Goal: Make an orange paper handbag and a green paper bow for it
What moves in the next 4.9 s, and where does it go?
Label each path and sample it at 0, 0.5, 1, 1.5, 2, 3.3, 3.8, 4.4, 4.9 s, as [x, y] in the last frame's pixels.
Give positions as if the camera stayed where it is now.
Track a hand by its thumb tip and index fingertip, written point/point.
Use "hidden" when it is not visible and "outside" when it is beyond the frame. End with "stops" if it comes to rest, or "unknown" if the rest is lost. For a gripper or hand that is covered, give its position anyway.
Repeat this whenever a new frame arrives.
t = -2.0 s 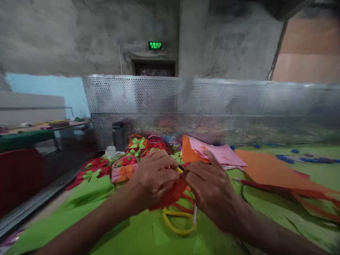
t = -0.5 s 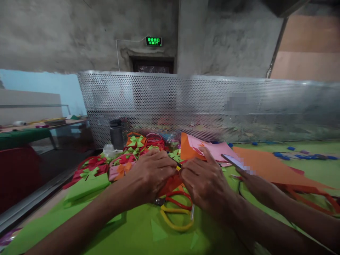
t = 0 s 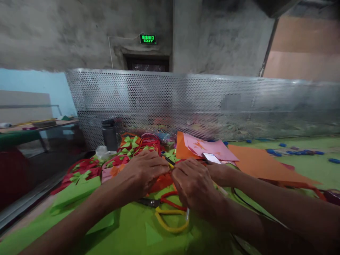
left hand: [163, 172]/[171, 174] [165, 174]/[167, 179] [166, 173]/[170, 176] [167, 174]/[168, 179] [169, 175]/[168, 181] [165, 174]/[169, 176] [166, 173]/[168, 178] [166, 174]/[168, 180] [161, 173]/[165, 175]
right hand: [176, 179]/[175, 183] [174, 178]/[175, 186] [175, 177]/[175, 183] [175, 178]/[175, 182] [177, 179]/[175, 184] [176, 184]/[172, 184] [182, 184]/[172, 186] [177, 188]/[172, 186] [177, 186]/[171, 184]

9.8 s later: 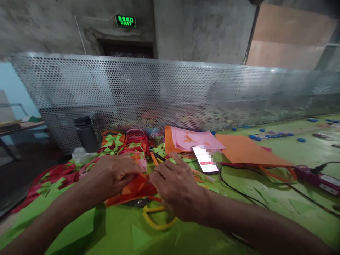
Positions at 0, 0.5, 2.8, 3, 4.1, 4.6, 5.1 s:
orange paper handbag: [136, 188] [133, 186] [162, 196] [161, 198] [161, 196] [157, 193] [158, 194]
left hand: [137, 171]/[144, 175] [137, 168]/[143, 164] [152, 206]/[155, 215] [150, 204]/[154, 206] [152, 203]/[155, 200] [150, 210]/[145, 210] [148, 209]/[149, 209]
right hand: [158, 188]/[155, 183] [160, 172]/[158, 177] [183, 189]/[174, 197] [191, 173]/[183, 173] [210, 157]/[209, 151] [183, 183]/[177, 190] [187, 192]/[185, 198]

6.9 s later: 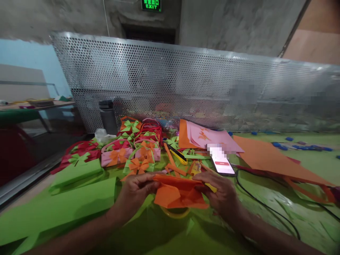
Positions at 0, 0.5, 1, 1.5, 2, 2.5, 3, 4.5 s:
orange paper handbag: [180, 191] [177, 175] [180, 173] [177, 174] [178, 173] [178, 172] [177, 172] [182, 169]
left hand: [163, 183]/[165, 177] [159, 178]/[159, 184] [159, 179]/[158, 179] [161, 181]/[159, 180] [162, 179]/[158, 178] [160, 179]/[155, 182] [161, 179]/[159, 169] [159, 179]/[163, 174]
right hand: [197, 185]/[192, 182] [204, 182]/[201, 181] [197, 182]/[207, 193] [193, 188]/[194, 195] [191, 189]/[194, 197] [192, 189]/[198, 198] [192, 187]/[200, 197] [196, 179]/[195, 186]

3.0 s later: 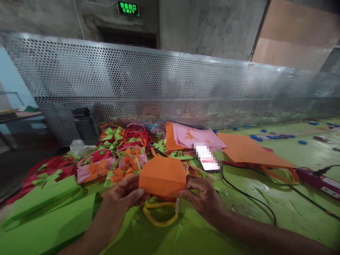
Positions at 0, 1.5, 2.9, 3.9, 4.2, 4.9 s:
orange paper handbag: [163, 178] [167, 174] [162, 179] [126, 215] [154, 200] [162, 196]
left hand: [146, 188]/[143, 177] [143, 189]/[147, 182] [142, 179]/[144, 182] [161, 219]/[163, 231] [148, 195]/[161, 199] [151, 199]/[154, 195]
right hand: [178, 191]/[186, 201] [182, 182]/[181, 190] [180, 211]/[176, 194] [159, 205]/[151, 208] [175, 183]/[172, 192] [181, 178]/[175, 186]

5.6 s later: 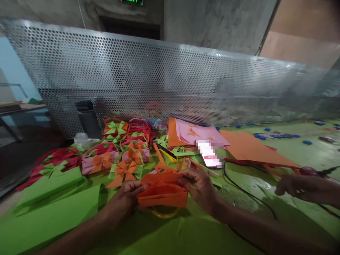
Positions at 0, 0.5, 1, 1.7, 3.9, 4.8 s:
left hand: [154, 187]/[153, 195] [153, 188]/[151, 194] [152, 186]/[151, 193] [154, 184]/[157, 188] [147, 178]/[152, 186] [152, 188]/[152, 181]
right hand: [179, 179]/[176, 182] [179, 179]/[174, 184] [179, 180]/[173, 185] [178, 182]/[174, 187] [175, 180]/[175, 189] [208, 141]/[205, 132]

